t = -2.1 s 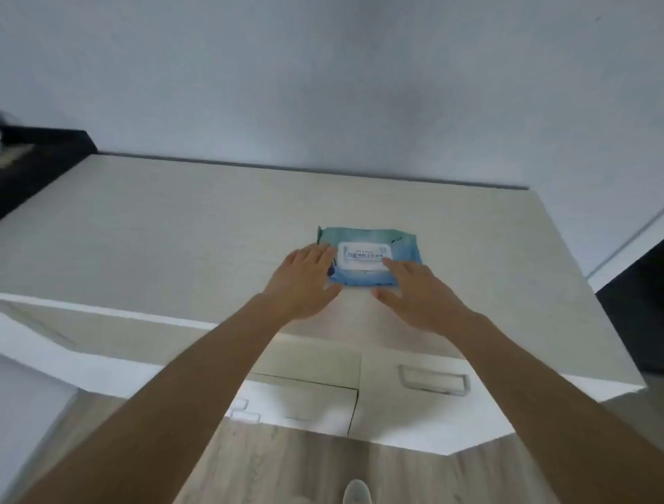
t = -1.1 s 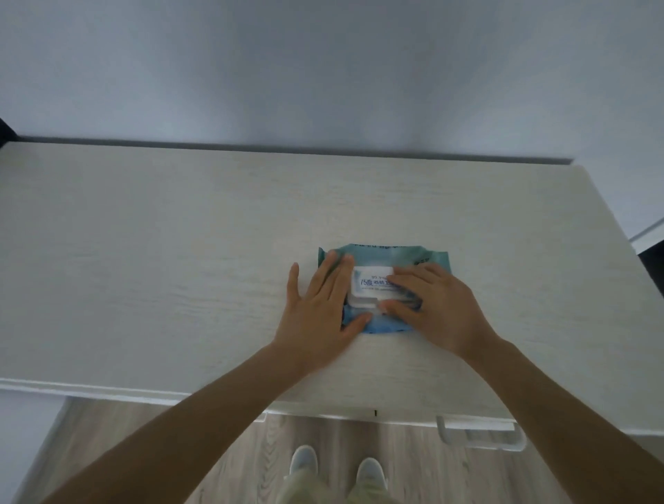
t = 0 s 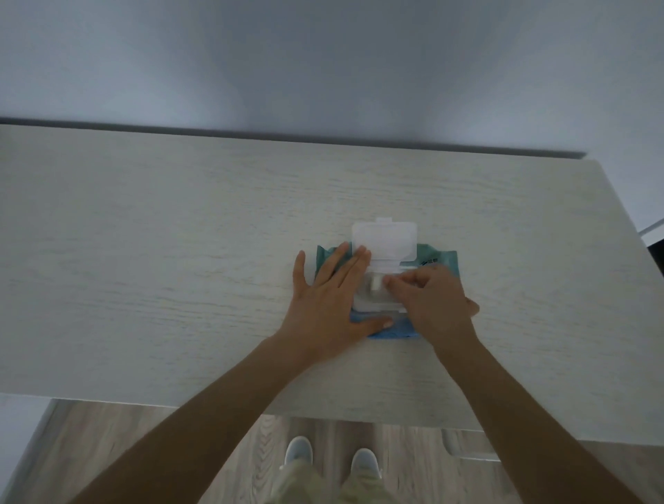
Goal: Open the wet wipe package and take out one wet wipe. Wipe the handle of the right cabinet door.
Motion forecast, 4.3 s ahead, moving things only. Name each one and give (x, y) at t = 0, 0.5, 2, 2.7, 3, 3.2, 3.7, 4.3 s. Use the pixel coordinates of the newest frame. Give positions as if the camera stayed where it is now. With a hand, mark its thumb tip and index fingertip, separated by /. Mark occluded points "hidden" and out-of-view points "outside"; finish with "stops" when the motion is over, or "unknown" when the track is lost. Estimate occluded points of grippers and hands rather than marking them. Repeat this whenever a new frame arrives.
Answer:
blue-green wet wipe package: (386, 291) (386, 290) (389, 287) (393, 288) (396, 287) (399, 287) (399, 289) (386, 291)
white wet wipe: hidden hidden (377, 285) (475, 251) (461, 288) (470, 292) (482, 299) (529, 342)
left hand: (390, 315)/(365, 245) (359, 286)/(365, 264) (377, 295)/(364, 262) (382, 294)/(365, 241) (396, 303)/(372, 265) (410, 322)/(395, 266) (416, 248)/(388, 204) (401, 326)/(384, 270)
right hand: (384, 275)/(386, 286) (402, 285)/(398, 286) (381, 286)/(379, 282) (511, 218)/(515, 210) (473, 297)/(479, 270) (476, 307)/(491, 268) (496, 310)/(506, 274) (540, 327)/(547, 297)

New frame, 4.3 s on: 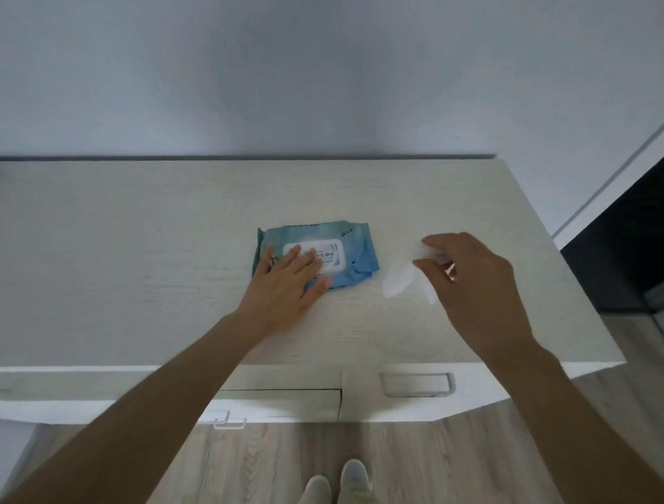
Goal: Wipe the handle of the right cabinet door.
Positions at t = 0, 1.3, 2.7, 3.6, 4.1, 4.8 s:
white wet wipe: (414, 274) (443, 305) (442, 301) (439, 297) (446, 297) (451, 301)
left hand: (327, 280)/(323, 248) (429, 284)/(418, 294) (432, 279)/(425, 277) (423, 280)/(421, 263) (441, 318)/(430, 303) (449, 291)/(441, 286)
right hand: (418, 261)/(422, 239) (439, 291)/(460, 290) (451, 286)/(451, 288) (448, 284)/(447, 276) (455, 308)/(452, 290) (457, 299)/(450, 287)

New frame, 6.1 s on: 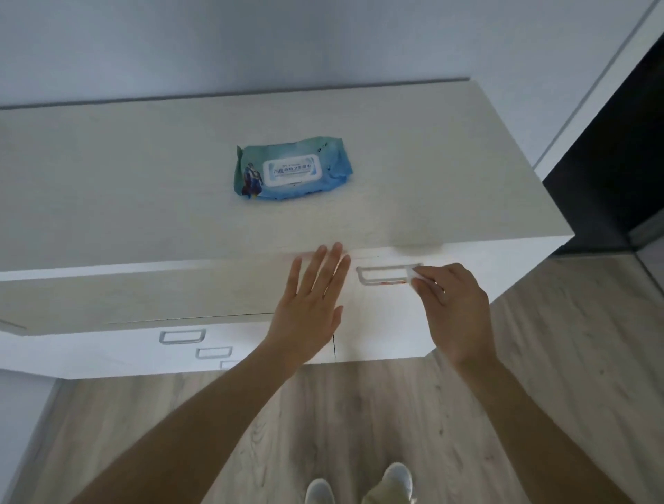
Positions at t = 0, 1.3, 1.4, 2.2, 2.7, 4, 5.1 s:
white wet wipe: (417, 275) (422, 290) (418, 285) (419, 285) (416, 288) (418, 285) (387, 283)
left hand: (338, 303)/(341, 253) (368, 265)/(346, 247) stops
right hand: (414, 278)/(411, 270) (424, 292)/(424, 288) (420, 285)/(421, 282) (418, 284)/(420, 280) (419, 287)/(420, 281) (419, 286)/(427, 280) (391, 288)/(392, 282)

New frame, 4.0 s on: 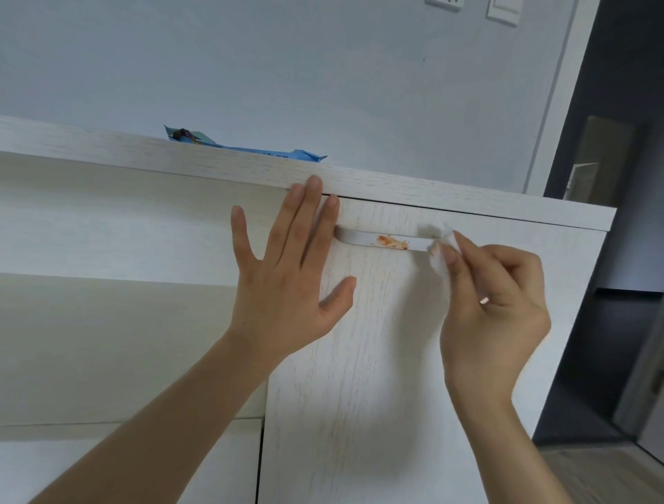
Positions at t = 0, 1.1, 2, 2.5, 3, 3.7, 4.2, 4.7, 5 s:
white wet wipe: (443, 248) (390, 246) (395, 239) (357, 237) (349, 230) (356, 230) (395, 227) (355, 231) (355, 229)
left hand: (345, 264)/(320, 192) (345, 263)/(320, 193) (327, 262)/(319, 193) stops
right hand: (446, 249)/(458, 227) (396, 263)/(400, 236) (394, 243)/(402, 221) (374, 254)/(371, 231) (364, 245)/(362, 223) (367, 242)/(375, 222) (391, 237)/(397, 220) (370, 242)/(374, 225) (365, 244)/(368, 225)

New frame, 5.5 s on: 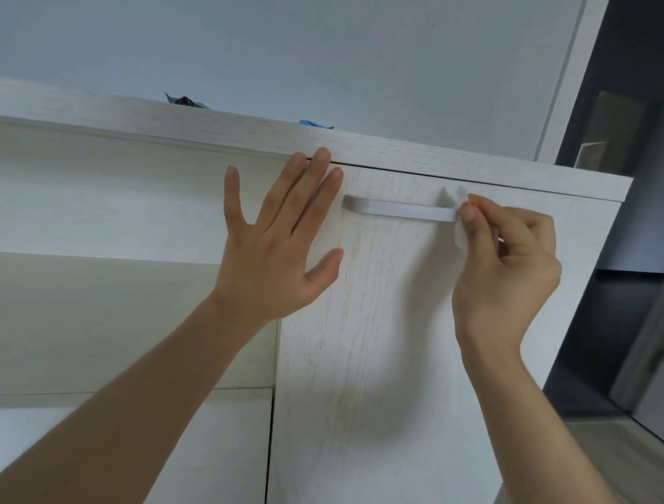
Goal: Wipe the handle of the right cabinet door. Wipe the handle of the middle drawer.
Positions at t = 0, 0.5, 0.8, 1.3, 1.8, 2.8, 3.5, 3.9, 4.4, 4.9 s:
white wet wipe: (462, 212) (381, 61) (376, 7) outside hidden outside outside outside outside outside
left hand: (333, 236)/(326, 164) (310, 130)/(307, 89) (263, 47)/(252, 33) outside unknown
right hand: (468, 203)/(476, 186) (386, 56)/(383, 52) outside/(375, 14) outside unknown

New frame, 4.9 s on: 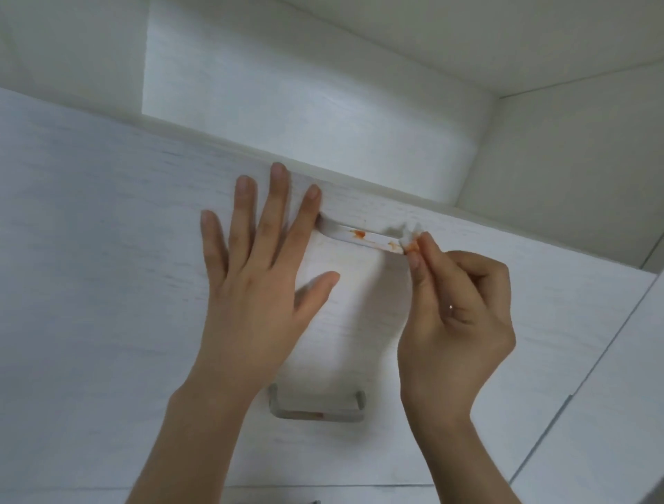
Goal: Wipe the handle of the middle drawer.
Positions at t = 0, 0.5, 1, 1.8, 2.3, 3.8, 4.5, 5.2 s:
white wet wipe: (411, 238) (438, 241) (402, 234) (398, 234) (378, 232) (368, 233) (380, 238) (358, 231)
left hand: (332, 265)/(304, 179) (330, 269)/(307, 178) (329, 269)/(304, 178) (326, 272)/(303, 182) (325, 269)/(304, 182) (322, 278)/(287, 181) (325, 278)/(289, 180) (319, 278)/(286, 187)
right hand: (421, 256)/(433, 235) (441, 248)/(452, 231) (406, 238)/(412, 220) (400, 236)/(410, 216) (384, 231)/(379, 217) (378, 241)/(381, 213) (378, 249)/(395, 226) (352, 252)/(374, 226)

